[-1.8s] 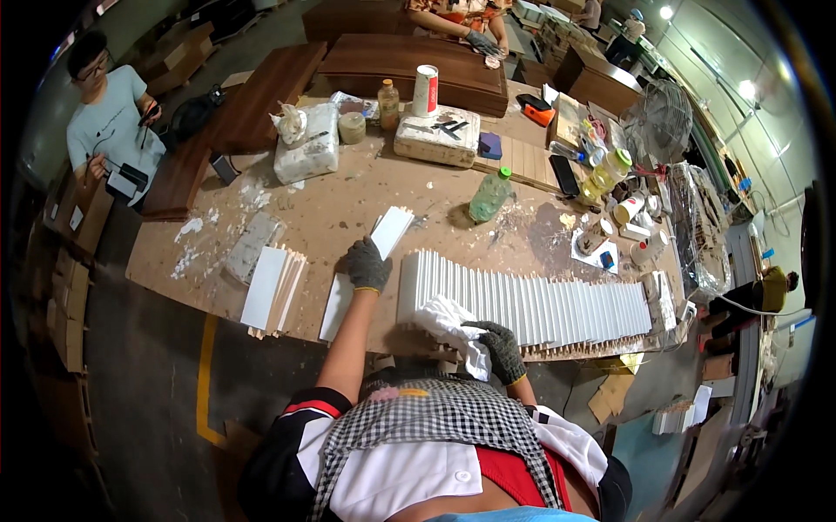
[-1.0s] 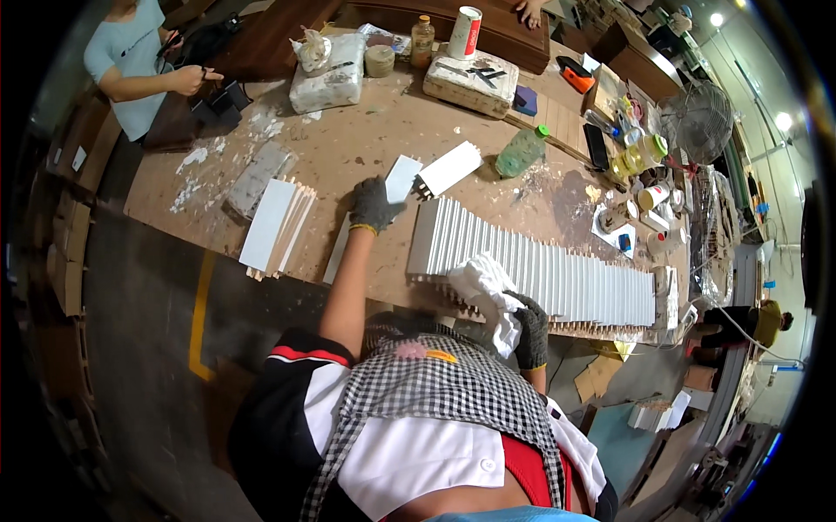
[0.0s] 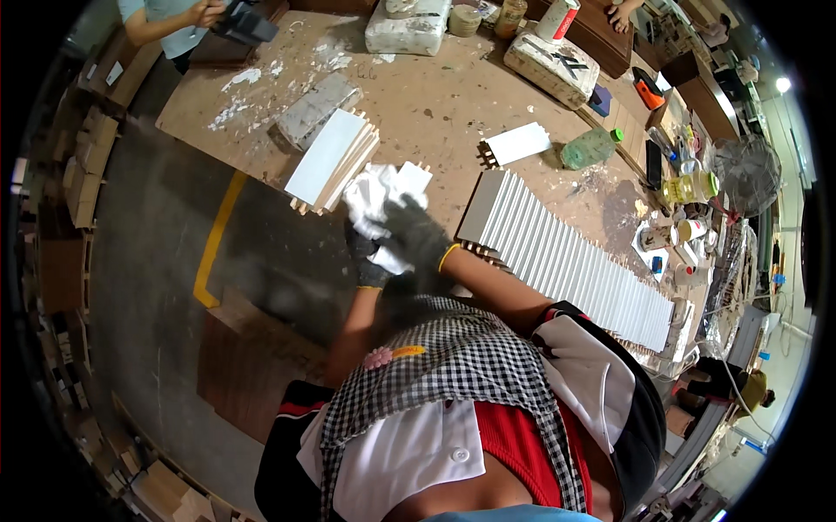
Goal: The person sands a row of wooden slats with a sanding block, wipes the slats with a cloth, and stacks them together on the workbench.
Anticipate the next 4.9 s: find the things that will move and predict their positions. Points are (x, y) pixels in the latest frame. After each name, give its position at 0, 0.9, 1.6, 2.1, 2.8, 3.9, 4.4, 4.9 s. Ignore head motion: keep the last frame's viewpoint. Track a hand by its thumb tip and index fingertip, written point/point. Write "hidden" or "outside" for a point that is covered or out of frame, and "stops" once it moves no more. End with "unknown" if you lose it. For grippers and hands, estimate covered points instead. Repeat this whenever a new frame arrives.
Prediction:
white cloth: (375, 205) (403, 179) (408, 186) (457, 256) (395, 200) (466, 269) (498, 287) (513, 287)
white wooden slat: (409, 187) (437, 185) (421, 192) (409, 197) hidden (418, 191) (533, 128) (538, 141)
left hand: (392, 220)/(378, 196) (399, 224)/(372, 201) (387, 227)/(361, 206) (398, 226)/(374, 206) (375, 226)/(387, 222) (402, 228)/(411, 226) (504, 151)/(520, 133) (528, 164)/(528, 130)
right hand: (390, 228)/(380, 204) (403, 211)/(396, 191) (402, 241)/(387, 229) (466, 262)/(458, 254) (399, 227)/(391, 210) (484, 280)/(469, 269) (512, 306)/(507, 290) (528, 308)/(521, 298)

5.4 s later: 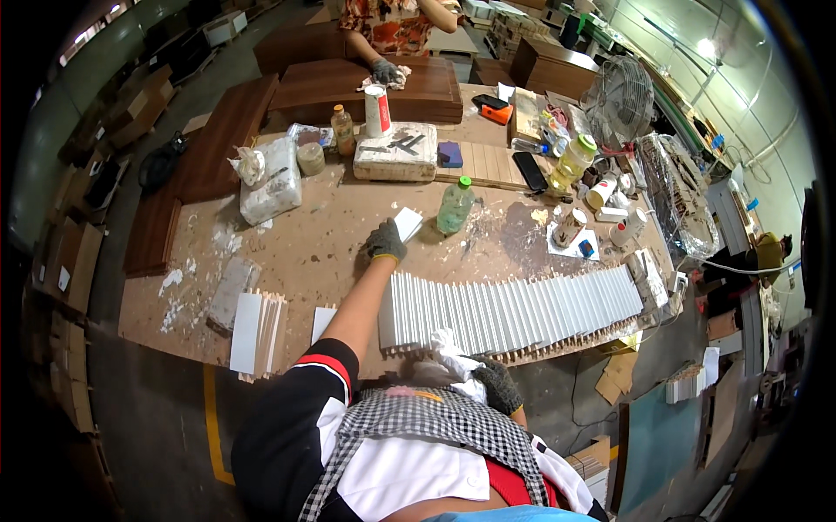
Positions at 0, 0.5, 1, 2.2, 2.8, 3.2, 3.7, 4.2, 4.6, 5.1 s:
white cloth: (452, 363) (447, 369) (472, 312) (338, 306) (393, 346) (350, 321) (381, 374) (331, 327) (344, 383) (448, 315)
white wooden slat: (323, 324) (323, 324) (318, 329) hidden (307, 364) (317, 354) (311, 363) (313, 365) (307, 356) (336, 350)
left hand: (401, 248)/(386, 221) (411, 239)/(388, 215) (354, 338)/(326, 320) (318, 358)/(302, 351) (324, 374)/(329, 367) (326, 382)/(339, 380) (323, 385)/(319, 385) (327, 392)/(330, 381) (321, 384)/(330, 377) (332, 386)/(336, 384)
right hand: (471, 375)/(465, 367) (466, 380)/(459, 370) (471, 342)/(471, 332) (335, 356)/(325, 343) (376, 341)/(375, 336) (322, 346)/(313, 326) (381, 402)/(369, 402) (326, 332)/(323, 318) (348, 406)/(336, 401) (457, 313)/(459, 297)

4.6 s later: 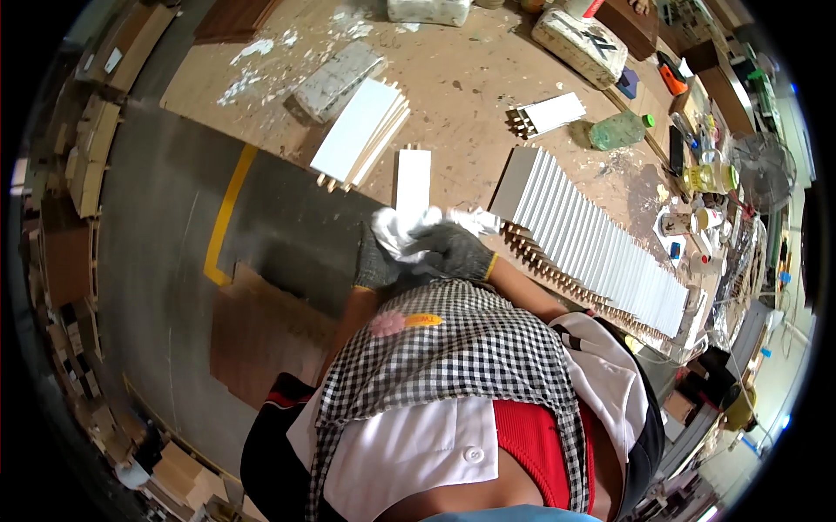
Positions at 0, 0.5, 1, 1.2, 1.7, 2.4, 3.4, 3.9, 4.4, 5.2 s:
white cloth: (411, 230) (563, 221) (544, 238) stops
blue sanding block: (675, 249) (675, 249) (676, 250) (668, 248) (655, 213) (629, 184) (622, 185) (618, 185) (598, 207) (660, 246)
white wooden slat: (413, 187) (420, 196) (544, 197) (571, 202) (560, 203) (565, 201) (552, 205) (572, 198) (562, 194) (564, 195)
left hand: (389, 220)/(398, 216) (406, 229)/(406, 228) (510, 195)/(506, 195) (543, 191)/(537, 190) (537, 192)/(529, 189) (548, 212)/(543, 186) (546, 213)/(543, 181) (550, 212)/(549, 186) (541, 201)/(542, 181) (548, 205)/(534, 186)
right hand: (421, 263)/(407, 251) (585, 230)/(592, 216) (663, 255)/(668, 250) (665, 249)/(670, 250) (652, 225)/(656, 211) (622, 197)/(630, 175) (576, 189)/(567, 179) (611, 198)/(618, 175) (591, 220)/(598, 198) (653, 246)/(656, 247)

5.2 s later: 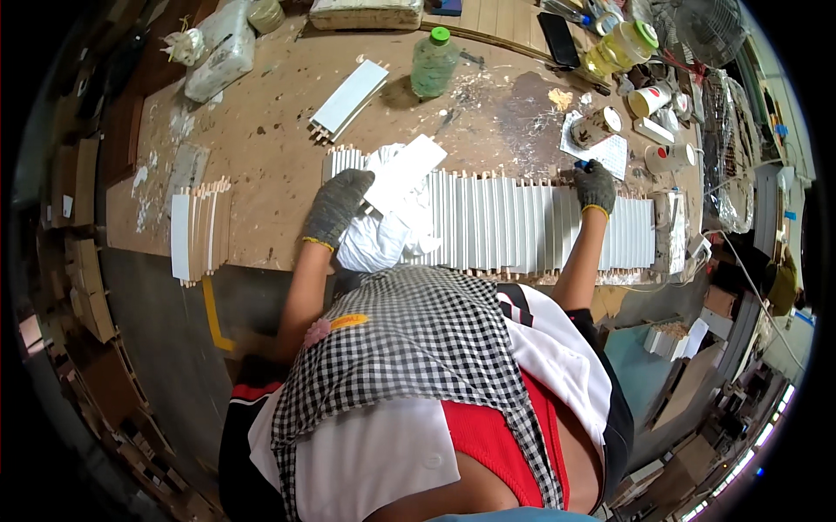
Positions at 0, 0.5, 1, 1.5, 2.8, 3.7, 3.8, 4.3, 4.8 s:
white cloth: (385, 231) (385, 231) (356, 204) (367, 169) (461, 244) (464, 237) (467, 233) (467, 217) (443, 236)
white wooden slat: (402, 174) (413, 161) (324, 151) (327, 151) (371, 82) (357, 87) (330, 97) (181, 190) (181, 216)
small stack of white slats: (351, 104) (351, 104) (351, 104) (351, 104) (370, 88) (359, 92) (334, 100) (181, 194) (183, 221)
left hand: (378, 197)/(368, 181) (421, 198)/(402, 170) (307, 170)/(330, 158) (319, 185)/(327, 155) (379, 108)/(362, 69) (349, 125)/(334, 77) (333, 134)/(310, 89) (208, 223)/(156, 196) (205, 248)/(162, 215)
right hand: (574, 169)/(582, 168) (499, 174)/(507, 156) (369, 232)/(367, 184) (355, 199)/(355, 162) (486, 222)/(485, 218) (493, 222)/(486, 222) (495, 220)/(486, 221) (480, 198)/(482, 192) (438, 226)/(446, 192)

